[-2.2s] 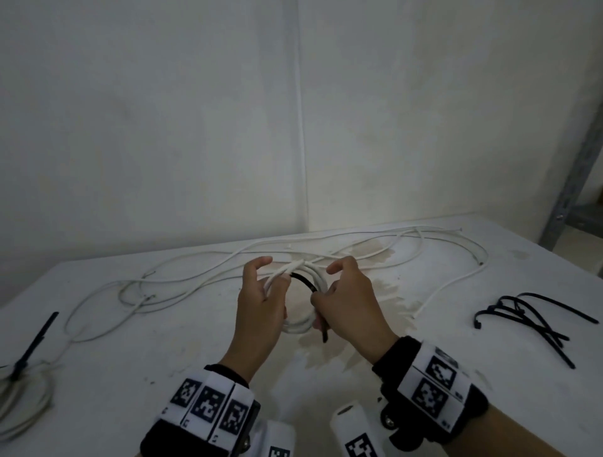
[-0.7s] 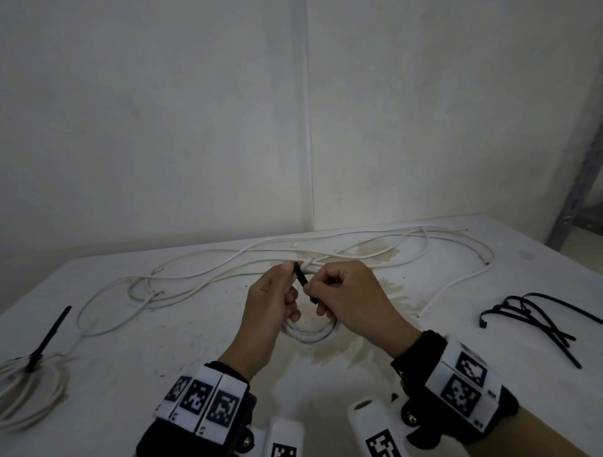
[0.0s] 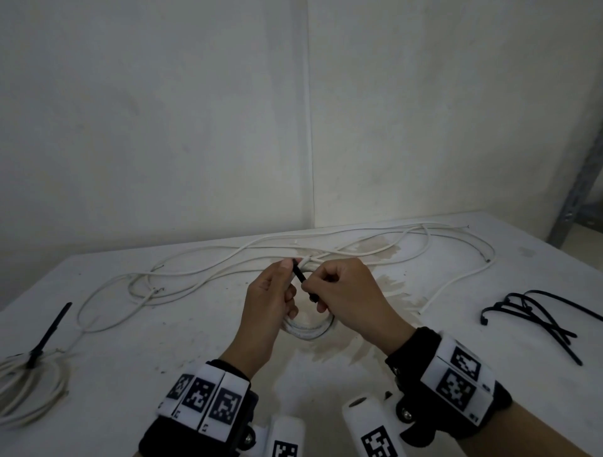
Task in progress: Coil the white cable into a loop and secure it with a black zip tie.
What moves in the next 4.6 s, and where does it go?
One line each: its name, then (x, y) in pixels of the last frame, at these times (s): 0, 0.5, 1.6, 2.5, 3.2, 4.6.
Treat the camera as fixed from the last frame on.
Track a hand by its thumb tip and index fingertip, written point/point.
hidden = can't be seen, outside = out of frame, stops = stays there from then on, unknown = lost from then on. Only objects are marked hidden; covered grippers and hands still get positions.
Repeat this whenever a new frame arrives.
white cable: (307, 317) (302, 313) (318, 322) (321, 323) (266, 312) (56, 386)
black zip tie: (300, 275) (291, 265) (314, 267) (322, 242) (258, 254) (55, 336)
left hand: (288, 261)/(309, 262) (284, 257)/(304, 259) (311, 270)/(320, 278) (317, 269)/(327, 281) (235, 273)/(254, 274) (17, 373)/(30, 371)
right hand: (304, 281)/(306, 294) (291, 275)/(288, 281) (315, 230)/(314, 244) (316, 225)/(321, 248) (275, 270)/(267, 279) (180, 308)/(192, 290)

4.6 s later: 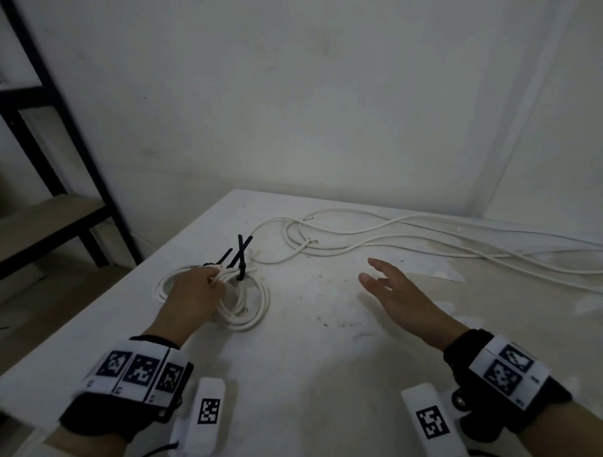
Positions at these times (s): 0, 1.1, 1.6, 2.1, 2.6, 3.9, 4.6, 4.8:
white cable: (363, 231) (342, 235) (331, 231) (366, 170) (433, 274) (476, 286) (447, 277) (453, 279)
left hand: (219, 281)/(227, 283) (295, 257)/(295, 260) (303, 252)/(298, 264) (322, 224)/(326, 211) (397, 225)/(421, 230) (523, 267)/(530, 298) (486, 244)/(489, 265) (487, 242)/(491, 268)
right hand: (360, 271)/(362, 255) (360, 231)/(355, 226) (351, 225)/(347, 229) (443, 204)/(428, 196) (539, 278)/(521, 289) (576, 246)/(562, 252) (501, 246)/(505, 266) (500, 242)/(507, 268)

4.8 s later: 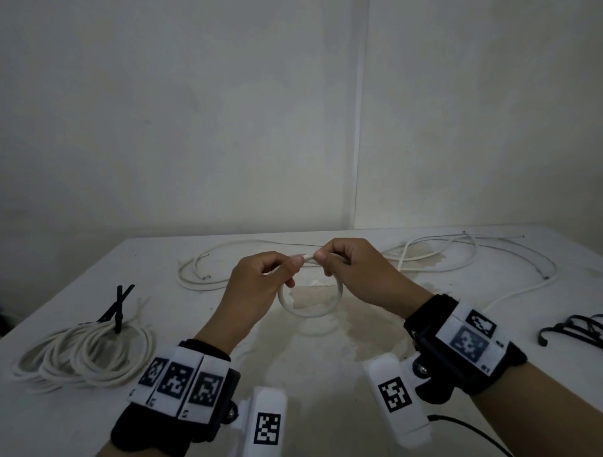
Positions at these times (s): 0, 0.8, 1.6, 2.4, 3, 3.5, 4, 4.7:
white cable: (310, 285) (325, 287) (327, 283) (325, 273) (250, 253) (272, 260) (297, 288) (306, 285)
left hand: (301, 251)/(304, 270) (315, 279)/(321, 284) (304, 261)/(313, 279) (296, 254)/(310, 276) (218, 237)/(230, 252) (251, 244)/(265, 265) (287, 256)/(295, 283) (294, 249)/(298, 275)
right hand: (314, 249)/(318, 268) (331, 246)/(340, 266) (339, 251)/(347, 268) (342, 241)/(343, 255) (360, 256)/(361, 259) (293, 292)/(286, 292) (292, 258)/(296, 259) (302, 242)/(306, 252)

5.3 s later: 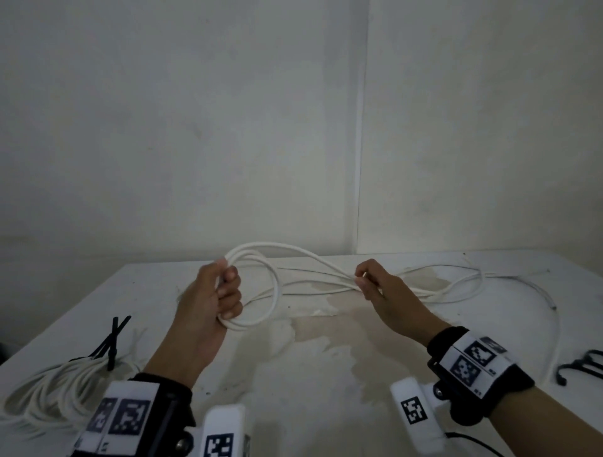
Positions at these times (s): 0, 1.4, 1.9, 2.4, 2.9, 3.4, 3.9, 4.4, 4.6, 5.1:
white cable: (254, 283) (261, 263) (251, 262) (259, 261) (287, 326) (281, 314) (259, 309) (256, 299) (277, 291) (294, 280)
left hand: (224, 257)/(226, 277) (241, 252)/(252, 263) (233, 252)/(245, 264) (259, 261)/(269, 281) (275, 284)/(280, 310) (262, 283)/(266, 301) (237, 272)/(242, 299) (237, 278)/(236, 303) (257, 271)/(256, 294) (276, 261)/(276, 289)
right hand: (355, 276)/(356, 283) (328, 335)/(313, 339) (303, 316)/(300, 321) (290, 312)/(272, 329) (273, 297)/(281, 298) (282, 278)/(281, 281) (254, 262)/(254, 275) (332, 300)/(332, 270) (394, 307)/(392, 291) (408, 301)/(407, 303)

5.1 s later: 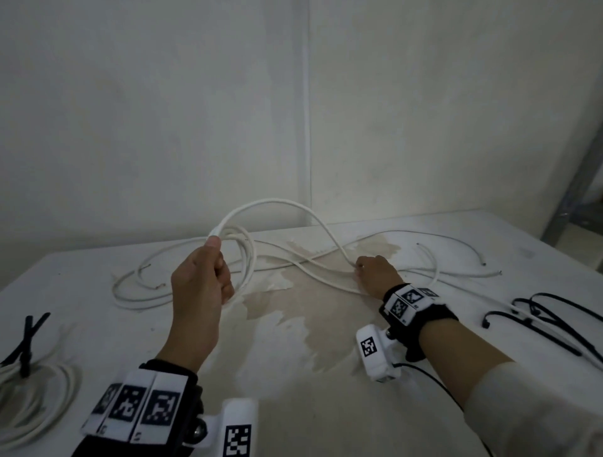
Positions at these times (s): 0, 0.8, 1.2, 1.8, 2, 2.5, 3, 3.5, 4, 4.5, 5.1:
white cable: (240, 257) (237, 257) (228, 260) (212, 266) (196, 261) (206, 262) (173, 259) (196, 243) (235, 290) (178, 240) (185, 249)
left hand: (213, 238)/(212, 268) (214, 245)/(214, 272) (204, 246)/(208, 273) (188, 250)/(189, 276) (171, 242)/(174, 270) (188, 243)/(191, 273) (156, 238)/(157, 274) (155, 209)/(152, 247) (206, 241)/(209, 280) (120, 202)/(132, 230) (135, 212)/(153, 238)
right hand: (359, 268)/(359, 270) (317, 259)/(305, 261) (294, 252)/(290, 255) (253, 281)/(248, 286) (268, 257)/(260, 269) (240, 199)/(216, 216) (256, 223)/(280, 170) (247, 187)/(227, 169) (285, 166)/(269, 154) (284, 257)/(263, 223) (282, 331)/(269, 308)

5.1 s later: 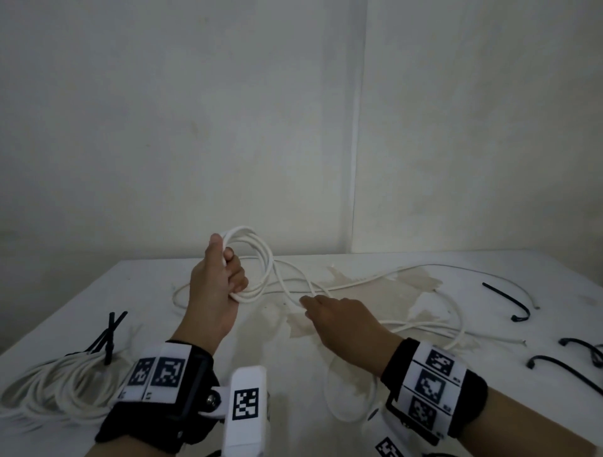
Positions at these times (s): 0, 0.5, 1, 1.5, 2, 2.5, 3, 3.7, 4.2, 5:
white cable: (249, 265) (285, 262) (305, 319) (313, 320) (278, 270) (233, 252) (261, 254) (296, 304) (273, 286) (276, 277)
left hand: (216, 230)/(229, 254) (276, 253)/(285, 282) (290, 286)/(294, 311) (300, 271)/(307, 306) (251, 236)/(254, 262) (196, 223)/(203, 245) (253, 239)/(260, 262) (295, 269)/(290, 300) (260, 259)/(254, 279) (251, 245)/(251, 268)
right hand: (325, 351)/(314, 327) (294, 325)/(289, 316) (301, 301)/(301, 293) (305, 270)/(314, 270) (346, 257)/(331, 241) (326, 300)/(311, 277) (280, 322)/(285, 317) (302, 275)/(302, 276) (337, 238)/(338, 239) (341, 299)/(336, 295)

